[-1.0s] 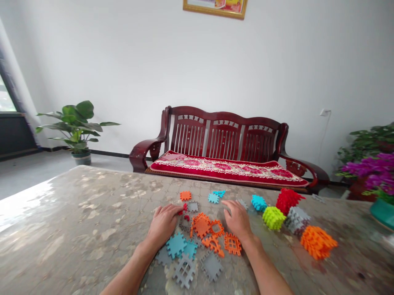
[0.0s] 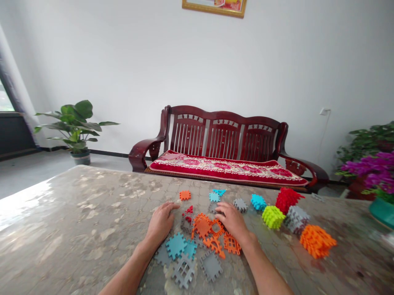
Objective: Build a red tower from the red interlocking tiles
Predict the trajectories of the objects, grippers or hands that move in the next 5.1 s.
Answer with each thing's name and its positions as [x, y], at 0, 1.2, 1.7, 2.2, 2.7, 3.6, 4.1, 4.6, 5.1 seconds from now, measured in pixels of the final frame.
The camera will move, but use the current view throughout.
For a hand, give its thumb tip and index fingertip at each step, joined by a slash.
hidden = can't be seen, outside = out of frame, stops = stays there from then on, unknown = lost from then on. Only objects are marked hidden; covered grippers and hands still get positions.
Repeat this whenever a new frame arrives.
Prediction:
gray square tile: [214, 209] [217, 210] [218, 210] [220, 207] [239, 199] stops
gray window tile: [186, 223] [186, 223] [186, 223] [186, 223] [186, 223] [186, 223] [198, 215] [219, 204] [221, 207]
solid orange square tile: [203, 225] [203, 225] [203, 225] [203, 225] [203, 225] [200, 222] [207, 231] [214, 240] [214, 240]
right hand: [219, 214]/[214, 213] [221, 207]/[216, 206] [220, 211]/[223, 201] [223, 213]/[224, 203] [240, 203]/[247, 194] [194, 223]/[194, 208] [204, 218]/[201, 216] [220, 205]/[218, 205] [234, 211]/[228, 196]

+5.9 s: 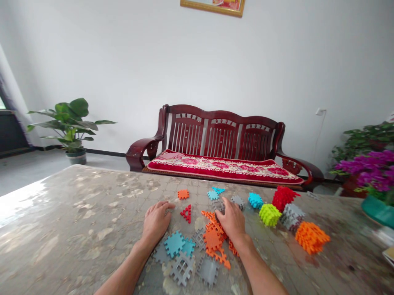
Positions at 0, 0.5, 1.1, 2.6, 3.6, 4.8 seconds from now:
gray window tile: [218, 206] [238, 200] [238, 201] [238, 201] hidden hidden
gray cutout tile: [199, 238] [199, 238] [199, 238] [211, 213] [236, 197] [238, 200]
solid orange square tile: [211, 238] [211, 238] [211, 237] [211, 221] stops
right hand: [220, 209]/[222, 198] [240, 203]/[246, 193] [210, 247]/[202, 214] [220, 216]/[217, 212] [235, 201]/[241, 192] [189, 257]/[191, 235]

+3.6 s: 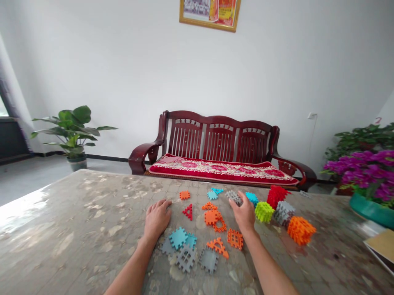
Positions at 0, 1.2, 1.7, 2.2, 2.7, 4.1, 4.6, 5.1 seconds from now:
gray four-pane lattice tile: [186, 258] [186, 258] [188, 251] [191, 243] [219, 215] [235, 197] stops
solid gray square tile: [209, 260] [209, 260] [209, 260] [209, 260] [209, 260] [209, 260] [209, 260] [209, 240]
right hand: [233, 199]/[237, 192] [192, 249]/[193, 230] [193, 245]/[192, 241] [191, 259]/[191, 236] [220, 207]/[214, 207] [239, 200]/[242, 191] [213, 246]/[209, 232] [210, 243]/[206, 229]

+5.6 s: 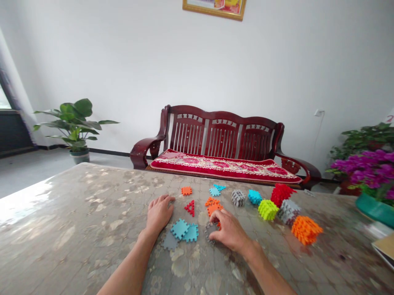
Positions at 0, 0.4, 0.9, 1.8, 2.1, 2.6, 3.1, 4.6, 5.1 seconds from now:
solid gray square tile: [212, 233] [221, 219] [222, 224] [219, 245] [216, 230] [237, 195] stops
solid blue-gray square tile: [170, 241] [170, 241] [170, 241] [170, 241] [170, 241] [170, 241] [170, 241] [175, 246] [214, 211]
teal square tile: [180, 229] [180, 229] [180, 229] [180, 229] [180, 229] [180, 229] [180, 229] [196, 221] [197, 223]
teal square tile: [191, 233] [191, 233] [191, 233] [191, 233] [191, 233] [191, 233] [191, 233] [203, 223] [203, 220]
right hand: [212, 237]/[212, 225] [221, 223]/[221, 216] [228, 240]/[222, 219] [225, 261]/[212, 235] [222, 240]/[210, 225] [235, 199]/[237, 189] [239, 192]/[245, 184] [175, 254]/[180, 251] [220, 202]/[219, 213]

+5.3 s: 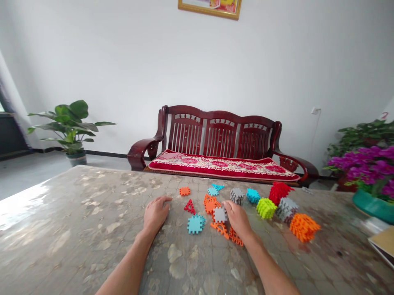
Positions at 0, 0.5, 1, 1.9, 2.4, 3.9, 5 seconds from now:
solid blue-gray square tile: [220, 214] [219, 215] [221, 213] [267, 195] [288, 200] stops
light blue square tile: [213, 192] [213, 192] [213, 192] [213, 192] [213, 192] [211, 190] [198, 215]
right hand: [225, 202]/[221, 208] [220, 219]/[221, 209] [222, 218]/[220, 204] [267, 201]/[268, 187] [291, 205]/[293, 192] [214, 198]/[207, 193] [203, 213]/[197, 205]

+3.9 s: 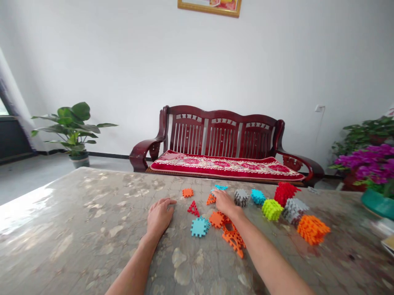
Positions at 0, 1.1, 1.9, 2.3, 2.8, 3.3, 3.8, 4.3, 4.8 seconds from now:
light blue square tile: [215, 191] [202, 217] [197, 224] [207, 211] [249, 216] [250, 213] [248, 214] stops
teal square tile: [199, 227] [199, 227] [195, 231] [193, 241] stops
right hand: [218, 199]/[210, 194] [207, 215]/[200, 207] [197, 234]/[190, 219] [214, 215]/[205, 208] [258, 224]/[246, 209] [256, 222]/[250, 216] [252, 221]/[248, 216] [247, 219]/[247, 210] [247, 217]/[248, 207]

